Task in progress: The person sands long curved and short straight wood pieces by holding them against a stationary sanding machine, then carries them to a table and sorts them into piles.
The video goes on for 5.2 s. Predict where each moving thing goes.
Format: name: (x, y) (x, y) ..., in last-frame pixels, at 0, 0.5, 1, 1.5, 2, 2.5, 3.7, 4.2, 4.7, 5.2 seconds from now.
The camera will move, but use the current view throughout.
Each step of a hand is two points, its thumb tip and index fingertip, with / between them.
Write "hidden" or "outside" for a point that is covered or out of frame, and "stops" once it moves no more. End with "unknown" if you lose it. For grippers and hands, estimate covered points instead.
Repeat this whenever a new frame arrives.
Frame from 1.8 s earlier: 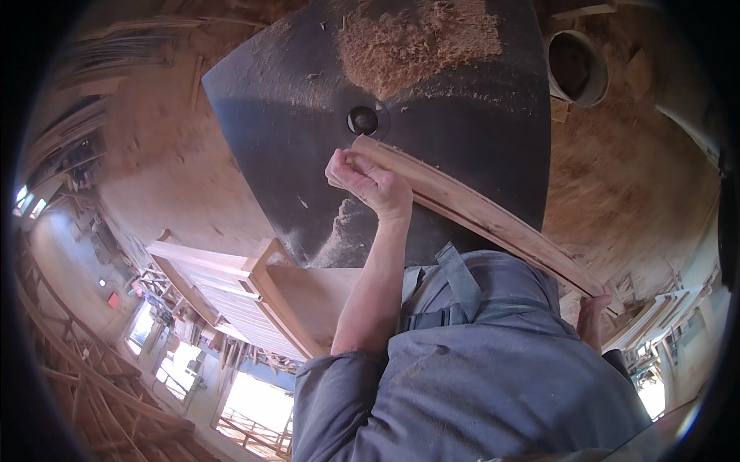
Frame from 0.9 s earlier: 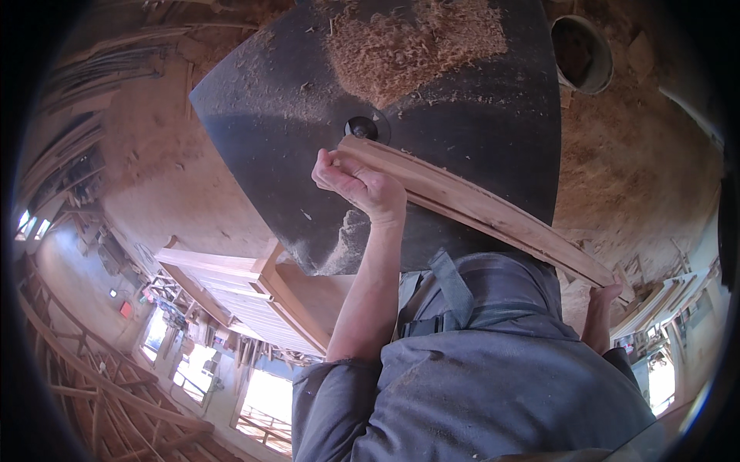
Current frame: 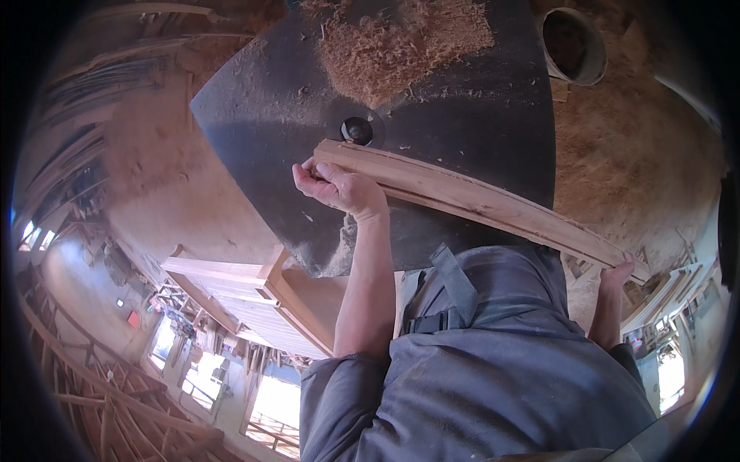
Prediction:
curved grooved wooden rail: (483, 203) (478, 194) (470, 188) (464, 179) (478, 184) (448, 174) (382, 164) (367, 161) (357, 165) (362, 181)
left hand: (318, 167)/(300, 162) (308, 164)/(291, 158) (295, 159)/(274, 155) (253, 148)/(233, 155) (314, 139)/(270, 153) (271, 144)/(232, 161) (210, 151)/(191, 164) (192, 161)/(184, 179) (187, 189)/(185, 208) (208, 250)/(213, 248)
right hand: (626, 250)/(624, 243) (628, 245)/(626, 238) (632, 238)/(630, 230) (628, 221)/(623, 213) (658, 230)/(655, 225) (653, 213)/(652, 207) (631, 189)/(629, 180) (620, 171)/(626, 164) (588, 125)/(599, 123) (504, 71)/(526, 66)

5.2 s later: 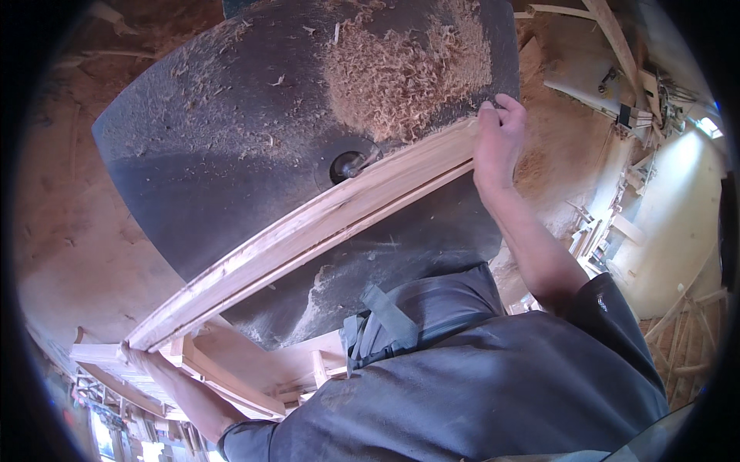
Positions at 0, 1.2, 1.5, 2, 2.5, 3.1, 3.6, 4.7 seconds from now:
curved grooved wooden rail: (314, 226) (315, 261) (305, 267) (289, 279) (415, 209) (463, 226) (448, 220) (444, 217)
left hand: (122, 340)/(125, 335) (196, 386)/(200, 380) (199, 384)/(193, 381) (165, 327)/(162, 338) (312, 272)/(258, 300) (355, 237)/(331, 238) (349, 211)/(324, 203) (323, 209)/(290, 207)
right hand: (486, 105)/(497, 100) (401, 121)/(416, 102) (400, 124)/(418, 103) (544, 161)/(537, 151) (546, 182)/(538, 170) (552, 220)/(546, 221) (540, 239)/(532, 234) (550, 225)/(542, 221)

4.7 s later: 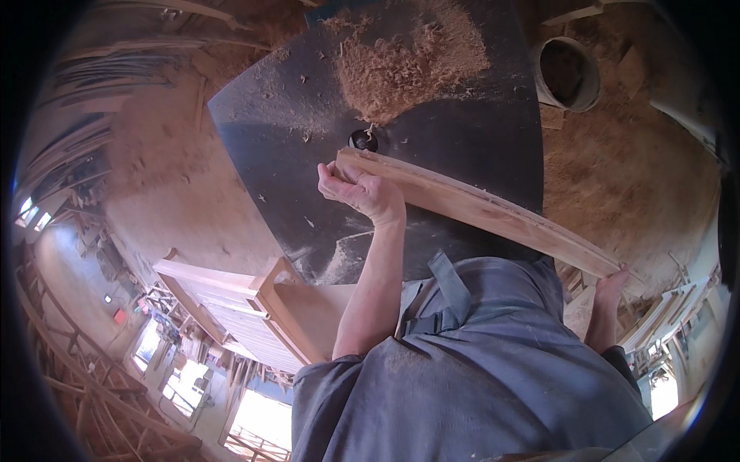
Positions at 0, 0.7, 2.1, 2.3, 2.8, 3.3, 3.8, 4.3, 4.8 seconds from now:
curved grooved wooden rail: (486, 211) (523, 208) (511, 223) (520, 212) (519, 202) (505, 215) (506, 220) (530, 199) (522, 207)
left hand: (347, 171)/(324, 165) (471, 166)/(465, 168) (454, 197)/(446, 196) (466, 183)/(452, 189) (458, 167)/(442, 173) (444, 178)/(431, 187) (440, 203)/(437, 200) (472, 180)/(458, 184) (465, 174)/(452, 178)
right hand: (623, 262)/(618, 257) (599, 285)/(592, 277) (582, 295)/(579, 289) (595, 289)/(590, 280) (591, 293)/(584, 282) (580, 301)/(573, 289) (584, 291)/(581, 283) (602, 284)/(593, 274) (587, 294)/(581, 284)

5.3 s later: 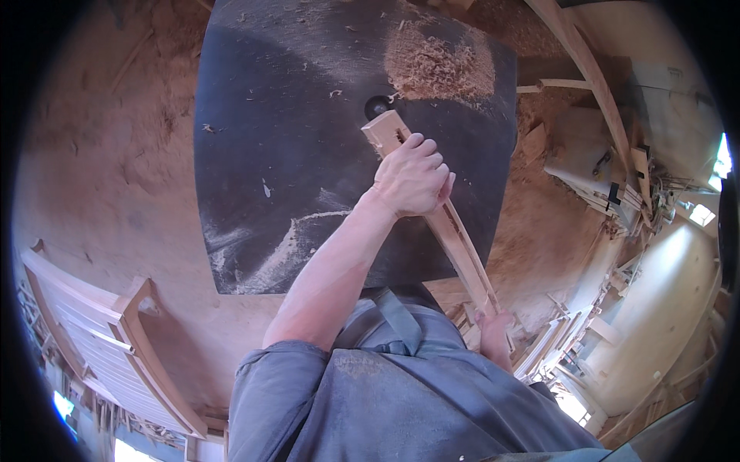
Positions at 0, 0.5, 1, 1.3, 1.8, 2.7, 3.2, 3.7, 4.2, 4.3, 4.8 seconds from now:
curved grooved wooden rail: (450, 231) (463, 229) (464, 220) (458, 224) (442, 234) (437, 255) (413, 251) (444, 248) (460, 235) (458, 233) (462, 226)
left hand: (448, 177)/(432, 183) (457, 181)/(449, 180) (461, 170)/(451, 170) (452, 169)/(444, 170) (424, 181)/(420, 182) (425, 212)/(438, 187) (392, 255)/(399, 231) (438, 201)/(438, 188) (460, 183)/(450, 182) (462, 181)/(450, 182) (465, 165)/(449, 169)

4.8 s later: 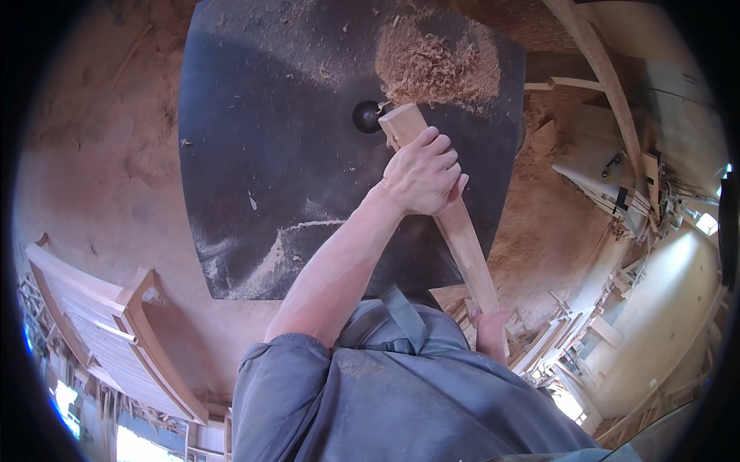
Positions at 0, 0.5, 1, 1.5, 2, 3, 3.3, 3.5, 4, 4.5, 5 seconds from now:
curved grooved wooden rail: (459, 231) (450, 237) (443, 244) (428, 279) (382, 306) (536, 316) (534, 315) (545, 305) (573, 278) (586, 264) (598, 267)
left hand: (461, 177)/(444, 180) (444, 187)/(432, 193) (387, 249)/(385, 224) (291, 314)/(281, 297) (290, 375)/(278, 350) (394, 346)/(397, 324) (445, 345)/(453, 322) (465, 334)/(469, 317) (481, 298)/(482, 284) (519, 293)/(516, 278) (563, 287)/(564, 273)
right hand: (504, 306)/(493, 298) (497, 298)/(497, 292) (505, 247)/(513, 243) (493, 245)/(487, 235) (396, 275)/(391, 267) (526, 350)/(523, 339) (529, 329)/(525, 319) (541, 325)/(539, 317) (592, 306)/(591, 297) (600, 286)/(593, 282) (610, 275)/(606, 269)

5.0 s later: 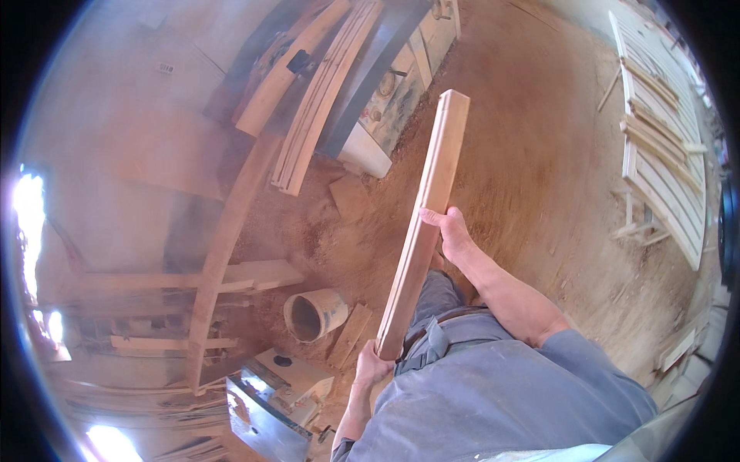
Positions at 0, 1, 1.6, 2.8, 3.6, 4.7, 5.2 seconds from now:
curved grooved wooden rail: (425, 222) (374, 100) (365, 83) (369, 81) (368, 82) (366, 91) (365, 93)
curved grooved wooden rail: (327, 90) (327, 90) (327, 90) (327, 90) (348, 85) (347, 95) (347, 95)
left hand: (398, 358)/(383, 347) (343, 220)/(329, 217) (336, 162)/(322, 156) (290, 217)/(301, 217) (297, 207)/(301, 209) (275, 211)/(287, 211) (277, 199)/(287, 198)
right hand: (420, 213)/(423, 205) (379, 84)/(372, 89) (352, 103)/(358, 111) (362, 101)/(369, 112) (362, 96)/(369, 108) stops

